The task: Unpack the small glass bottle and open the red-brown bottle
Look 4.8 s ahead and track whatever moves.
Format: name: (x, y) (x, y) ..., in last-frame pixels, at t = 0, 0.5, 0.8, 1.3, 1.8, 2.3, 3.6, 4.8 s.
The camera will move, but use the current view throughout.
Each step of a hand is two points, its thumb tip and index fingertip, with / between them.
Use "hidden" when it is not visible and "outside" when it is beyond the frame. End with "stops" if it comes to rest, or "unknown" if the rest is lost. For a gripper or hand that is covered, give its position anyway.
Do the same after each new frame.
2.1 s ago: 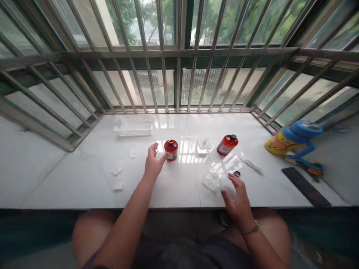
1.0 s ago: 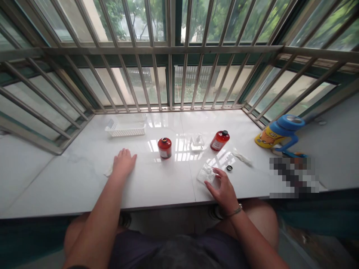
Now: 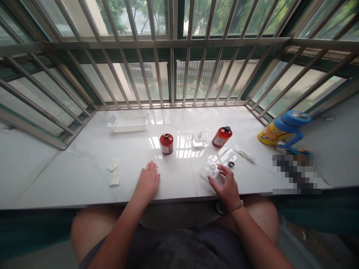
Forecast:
small square clear glass bottle: (217, 176) (222, 173) (224, 173) (225, 171) (224, 172) (222, 172) (222, 172) (242, 174)
small white wipe: (156, 167) (171, 174) (174, 175) (179, 175) (170, 181) (184, 182) hidden hidden
left hand: (157, 175)/(156, 165) (172, 185)/(175, 172) (179, 189)/(184, 177) (177, 184)/(184, 180) (167, 190)/(172, 179) (190, 208)/(189, 188) (177, 177)/(183, 170) (211, 180)/(216, 174)
right hand: (210, 178)/(220, 165) (215, 177)/(228, 167) (218, 176)/(231, 167) (220, 176)/(233, 168) (218, 176)/(231, 168) (218, 177)/(230, 168) (217, 177)/(230, 168) (239, 178)/(253, 176)

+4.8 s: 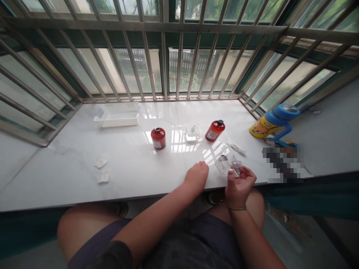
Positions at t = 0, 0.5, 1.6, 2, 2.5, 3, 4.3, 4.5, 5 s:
small square clear glass bottle: (232, 167) (240, 175) (238, 176) (239, 177) (236, 176) (231, 177) (226, 177) (222, 176) (208, 177)
small white wipe: hidden hidden hidden hidden hidden hidden hidden (133, 159) (125, 139)
left hand: (203, 174)/(208, 168) (180, 150)/(183, 145) (186, 153)/(190, 147) (209, 154)/(208, 148) (184, 180)/(191, 174) (191, 159)/(195, 154) (171, 176)/(179, 169) (129, 165)/(135, 158) (126, 141)/(124, 136)
right hand: (229, 172)/(243, 169) (237, 178)/(252, 175) (233, 182)/(250, 177) (235, 183)/(252, 178) (233, 183)/(248, 178) (227, 184)/(243, 177) (222, 183)/(238, 176) (218, 183)/(233, 175) (204, 184)/(214, 171)

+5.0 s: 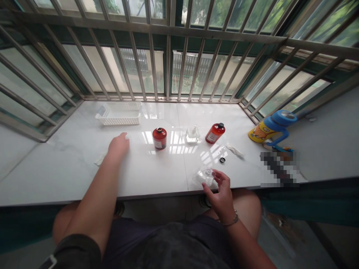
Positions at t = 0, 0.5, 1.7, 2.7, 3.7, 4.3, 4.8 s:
small square clear glass bottle: (208, 178) (190, 173) stops
white spray pump with tube: (233, 150) (233, 150) (238, 148) (194, 169) (189, 168) stops
left hand: (127, 139)/(126, 134) (161, 157)/(162, 156) (195, 186)/(188, 156) (192, 179)/(189, 157) stops
right hand: (204, 185)/(214, 172) (189, 180)/(197, 165) (238, 149)/(241, 149) (195, 173)/(193, 170) (199, 173)/(206, 160) (192, 177)/(200, 160) (188, 171)/(195, 155)

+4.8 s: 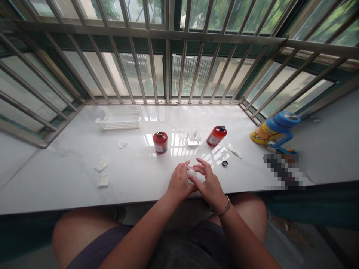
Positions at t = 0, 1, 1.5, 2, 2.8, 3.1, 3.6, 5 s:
red-brown bottle: (160, 142) (160, 142) (160, 142) (160, 142) (160, 142) (160, 141) (172, 163) (178, 169)
black screw cap: (224, 163) (224, 163) (224, 163) (224, 163) (225, 163) (225, 163) (208, 167) (178, 163)
small square clear glass bottle: (192, 178) (192, 178) (192, 178) (192, 176) (215, 153) stops
white spray pump with tube: (191, 173) (190, 173) (191, 173) (189, 171) (219, 148) stops
left hand: (197, 183)/(190, 163) (196, 183)/(191, 162) (196, 181)/(191, 163) (195, 177)/(188, 162) (167, 149)/(148, 131) (170, 145)/(157, 131) (180, 169)/(172, 154) (183, 176)/(176, 160)
right hand: (190, 176)/(196, 160) (209, 177)/(199, 169) (192, 178)/(199, 164) (189, 174)/(198, 176) (217, 149)/(226, 146) (222, 162)/(227, 157) (207, 170)/(212, 162) (182, 168)/(175, 158)

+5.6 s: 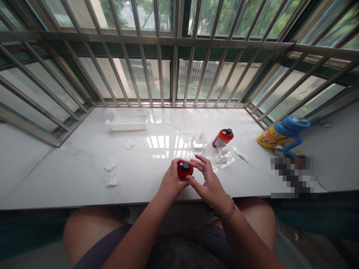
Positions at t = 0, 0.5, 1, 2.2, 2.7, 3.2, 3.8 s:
red-brown bottle: (185, 171) (185, 171) (186, 172) (210, 154) (203, 135) stops
red-brown bottle: (223, 139) (223, 139) (223, 139) (223, 139) (223, 139) (222, 132) (177, 155)
black screw cap: (186, 166) (186, 167) (187, 167) (210, 149) (207, 127) stops
black screw cap: (229, 132) (229, 132) (229, 132) (229, 132) (229, 132) (230, 124) (180, 148)
small square clear glass bottle: (221, 156) (221, 156) (221, 156) (228, 157) (233, 157) stops
small square clear glass bottle: (199, 141) (199, 141) (199, 141) (199, 141) (199, 141) (195, 138) (151, 154)
white spray pump with tube: (224, 152) (224, 152) (224, 152) (233, 151) (238, 153) stops
left hand: (192, 178)/(182, 161) (191, 179)/(182, 161) (192, 178)/(182, 162) (216, 160)/(206, 145) (199, 136)/(193, 130) (197, 144)/(194, 130) (154, 159)/(150, 146)
right hand: (189, 177)/(195, 158) (194, 175)/(200, 168) (188, 174)/(194, 163) (233, 150)/(234, 145) (231, 135)/(234, 130) (227, 125)/(226, 124) (182, 149)/(178, 149)

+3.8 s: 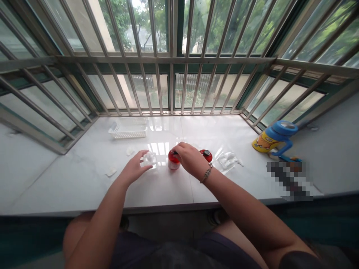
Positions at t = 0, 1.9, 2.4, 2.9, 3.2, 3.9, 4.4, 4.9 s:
red-brown bottle: (174, 160) (177, 160) (177, 160) (175, 181) (179, 185) (179, 188) stops
black screw cap: (176, 153) (179, 152) (179, 152) (177, 177) (178, 181) (178, 182) (177, 183) (175, 185)
small square clear glass bottle: (227, 161) (222, 156) (215, 152) stops
white spray pump with tube: (230, 156) (225, 151) (218, 147) stops
left hand: (152, 165)/(149, 152) (100, 222)/(91, 223) (122, 227)/(119, 236) (178, 188)/(166, 169) (181, 187)/(170, 168) (182, 189)/(176, 173) (181, 189)/(178, 175) (183, 194)/(178, 174)
right hand: (178, 154)/(173, 155) (227, 149)/(227, 148) (189, 149)/(189, 143) (171, 178)/(169, 171) (174, 185)/(170, 174) (176, 185)/(175, 174) (173, 188)/(168, 176) (182, 187)/(169, 186)

